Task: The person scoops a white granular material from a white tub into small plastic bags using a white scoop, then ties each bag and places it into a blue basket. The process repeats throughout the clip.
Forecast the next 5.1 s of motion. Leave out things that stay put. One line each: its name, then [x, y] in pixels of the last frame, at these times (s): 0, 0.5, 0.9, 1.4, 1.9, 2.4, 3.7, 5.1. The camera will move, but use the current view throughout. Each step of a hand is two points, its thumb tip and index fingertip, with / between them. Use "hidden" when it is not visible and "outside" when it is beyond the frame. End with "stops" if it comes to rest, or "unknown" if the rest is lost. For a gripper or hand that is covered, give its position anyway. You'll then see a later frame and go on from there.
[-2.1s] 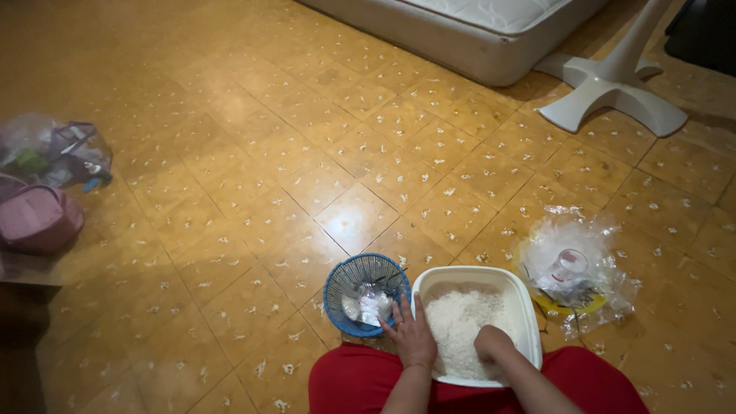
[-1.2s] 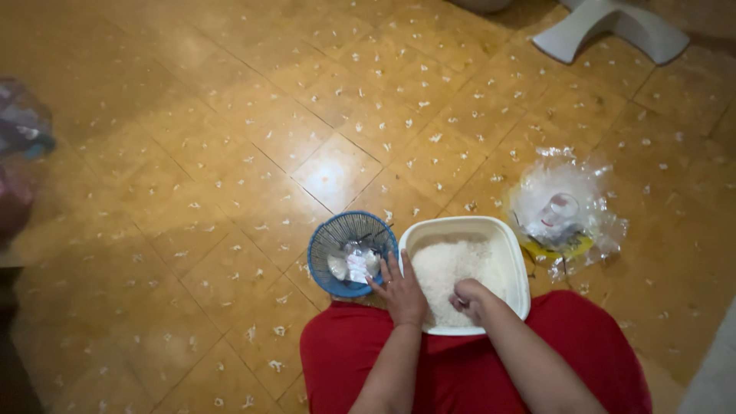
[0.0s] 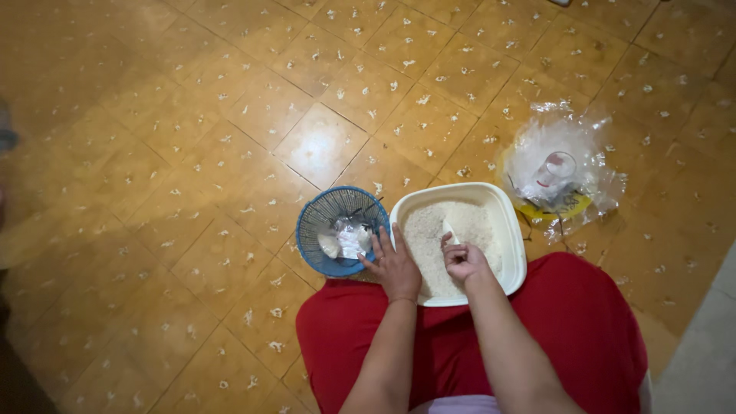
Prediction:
white plastic scoop: [450, 233] [455, 233] [465, 235] [462, 243] [464, 247] hidden hidden hidden
left hand: [402, 252]/[393, 225] [403, 256]/[393, 229] [410, 264]/[408, 239] [415, 277]/[400, 247] [382, 278]/[371, 270] [365, 252]/[365, 244] [375, 240]/[368, 238] [356, 227]/[358, 224]
right hand: [457, 240]/[450, 237] [458, 233]/[453, 235] [469, 233]/[461, 233] [468, 231]/[457, 238] [476, 238]/[464, 245] [480, 252]/[467, 251] [470, 260]/[474, 231] [471, 257]/[465, 244]

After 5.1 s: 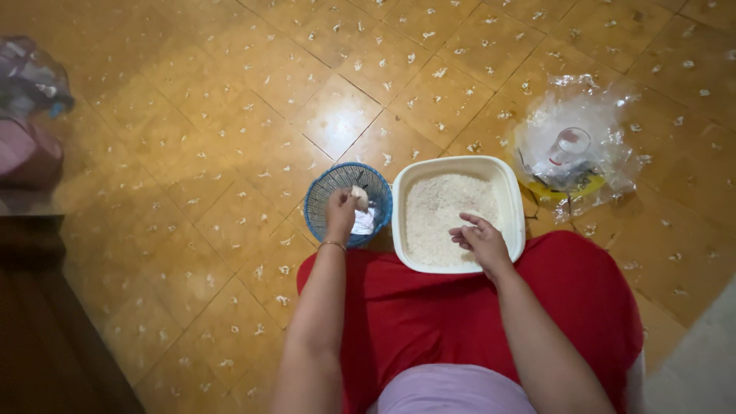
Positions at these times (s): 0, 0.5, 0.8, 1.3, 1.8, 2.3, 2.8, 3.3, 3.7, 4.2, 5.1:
small clear plastic bag: [359, 198] [465, 230] [482, 242] [481, 238] [454, 242] [450, 247] [452, 247] [454, 254] [446, 254] stops
black twist tie: hidden hidden [450, 221] [458, 208] [435, 219] [440, 216] [448, 214] [461, 220] [453, 206] [456, 215] [441, 212]
left hand: [355, 195]/[357, 192] [440, 216]/[439, 214] [428, 206]/[427, 203] [464, 222]/[460, 217] [444, 225]/[447, 228] [452, 224]/[453, 227] [454, 225]/[454, 230] [454, 230]/[457, 230] [449, 222]/[453, 222] [449, 225]/[449, 219] [440, 216]/[446, 221]
right hand: [464, 229]/[461, 217] [453, 233]/[455, 210] [453, 236]/[461, 218] [474, 219]/[470, 212] [448, 229]/[445, 218] [448, 222]/[449, 216] [454, 210]/[456, 208] [473, 199]/[471, 202] [481, 199]/[480, 197] [460, 218]/[458, 210] [459, 221]/[458, 218]

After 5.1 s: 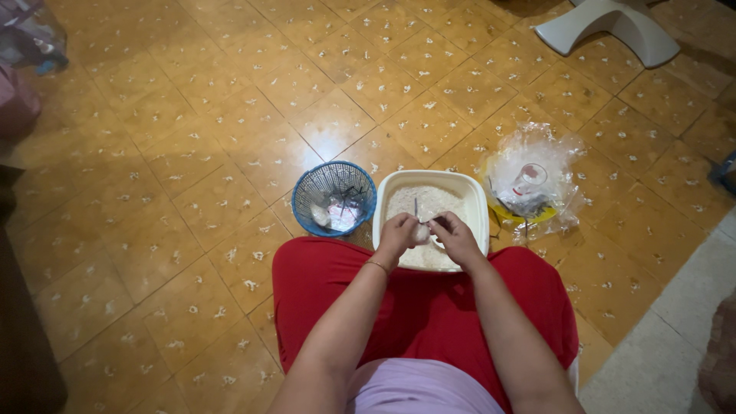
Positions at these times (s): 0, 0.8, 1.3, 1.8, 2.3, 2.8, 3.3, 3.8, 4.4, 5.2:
small clear plastic bag: [421, 232] [422, 232] [421, 231] [436, 225] [443, 229] [440, 224] [427, 232] [417, 234] stops
black twist tie: [417, 215] [417, 214] [413, 208] [428, 204] [400, 206] [442, 242] [431, 228] [480, 215] [540, 210] hidden
left hand: [416, 219]/[420, 224] [419, 222]/[421, 222] [415, 216]/[416, 217] [428, 213]/[427, 211] [398, 200]/[402, 201] [437, 234]/[436, 233] [426, 225]/[427, 228] [425, 229]/[425, 224] [419, 225]/[422, 218] [412, 227]/[420, 201]
right hand: [432, 224]/[431, 223] [430, 219]/[426, 218] [433, 223]/[424, 216] [451, 209]/[441, 208] [456, 208]/[441, 209] [446, 217]/[445, 212] [437, 224]/[436, 216] [469, 218]/[474, 212] [548, 219]/[542, 198] [429, 225]/[429, 225]

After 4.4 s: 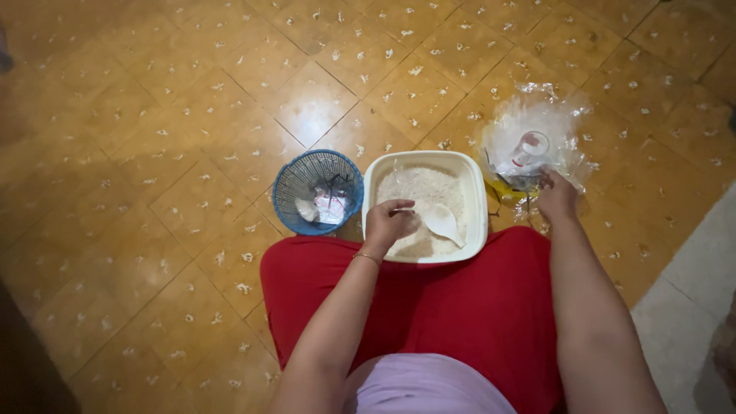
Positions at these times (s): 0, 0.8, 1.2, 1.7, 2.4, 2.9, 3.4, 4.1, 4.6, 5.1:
small clear plastic bag: [408, 222] [411, 218] [420, 215] [420, 229] [411, 238] [408, 208] [415, 207] [433, 206] [461, 186] [527, 181]
left hand: [411, 213]/[413, 205] [403, 217]/[410, 188] [406, 219]/[391, 200] [411, 235]/[413, 226] [396, 246]/[400, 238] [425, 262]/[394, 224] stops
right hand: [549, 188]/[542, 167] [422, 213]/[422, 212] [434, 206]/[434, 212] [424, 234]/[424, 216] [415, 239]/[416, 234] [415, 198]/[423, 195] [419, 192]/[426, 190] [445, 175]/[450, 174] [505, 184]/[515, 175] [526, 191]/[532, 180]

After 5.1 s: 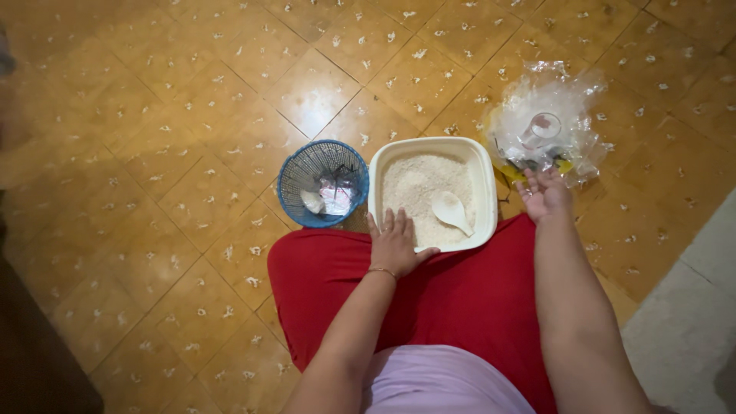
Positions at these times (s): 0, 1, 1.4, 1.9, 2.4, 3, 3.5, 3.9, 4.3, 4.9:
small clear plastic bag: [541, 161] hidden hidden [510, 146] hidden hidden hidden [479, 187] [474, 190] [470, 189]
small clear plastic bag: [312, 201] [312, 201] [312, 201] [312, 201] [314, 199] [316, 198] [373, 185] [436, 208] [441, 213] [431, 214]
black twist tie: hidden hidden hidden hidden hidden hidden [386, 185] [446, 204] [451, 213] [446, 208]
left hand: [438, 249]/[406, 215] [437, 250]/[405, 215] [437, 251]/[405, 216] [370, 205]/[357, 195] [325, 207]/[322, 200] [326, 197]/[320, 188] [360, 179]/[383, 162] [440, 202]/[442, 196] [448, 216]/[444, 205] [436, 209]/[435, 202]
right hand: [539, 171]/[546, 160] [533, 163]/[550, 156] [523, 160]/[544, 165] [524, 158]/[530, 148] [518, 175]/[525, 168] [524, 177]/[529, 171] [523, 184]/[532, 146] [486, 192]/[488, 186] [455, 213]/[458, 207] [455, 213]/[458, 208]

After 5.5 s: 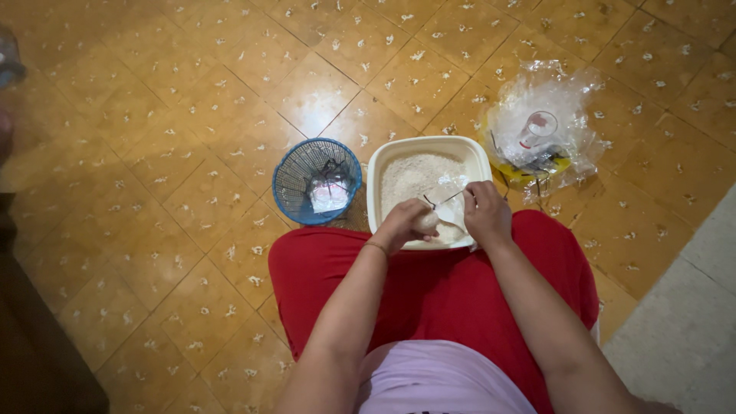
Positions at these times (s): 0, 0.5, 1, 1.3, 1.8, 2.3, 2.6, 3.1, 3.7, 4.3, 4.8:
small clear plastic bag: [427, 220] [420, 216] [423, 216] [421, 217] [416, 224] [423, 231] [423, 230] [405, 219] stops
black twist tie: [442, 200] [442, 214] [431, 220] [431, 221] [424, 217] [438, 214] [445, 204] [471, 191] [444, 209] [502, 174] [546, 148]
left hand: [425, 206]/[430, 210] [429, 214]/[428, 213] [429, 215]/[426, 210] [428, 217]/[424, 212] [417, 209]/[415, 211] [423, 213]/[426, 219] [424, 214]/[428, 220] [401, 213]/[404, 212] [406, 212]/[402, 212] [400, 208]/[403, 211] [401, 209]/[405, 213]
right hand: [465, 193]/[469, 190] [465, 193]/[467, 180] [435, 216]/[436, 208] [433, 216]/[438, 210] [430, 225]/[435, 221] [444, 210]/[447, 204] [462, 199]/[463, 196] [478, 197]/[483, 194] [463, 218]/[464, 216] [513, 180]/[516, 179] [541, 163]/[547, 165]

